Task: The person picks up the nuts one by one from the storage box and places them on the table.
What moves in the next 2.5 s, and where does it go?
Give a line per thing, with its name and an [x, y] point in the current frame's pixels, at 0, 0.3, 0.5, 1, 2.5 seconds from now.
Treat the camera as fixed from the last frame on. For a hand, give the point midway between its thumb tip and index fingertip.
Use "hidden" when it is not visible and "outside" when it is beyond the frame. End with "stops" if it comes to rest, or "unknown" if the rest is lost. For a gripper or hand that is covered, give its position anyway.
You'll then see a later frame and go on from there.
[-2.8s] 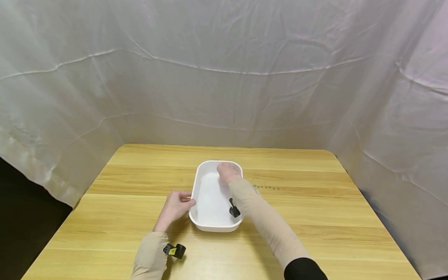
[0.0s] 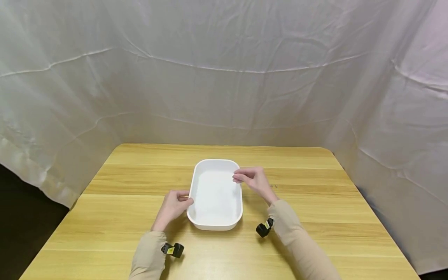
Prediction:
small metal nut: [234, 178] [239, 180] [245, 180] [256, 181] [280, 187]
right hand: [236, 175] [242, 178] [247, 179] [261, 179] [281, 185]

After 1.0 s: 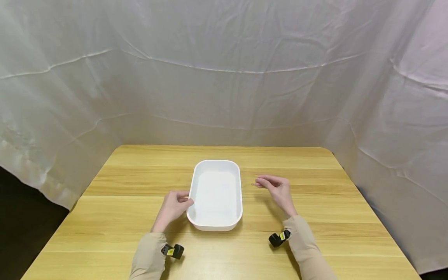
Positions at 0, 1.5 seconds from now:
small metal nut: [255, 181] [280, 187]
right hand: [261, 179] [281, 185]

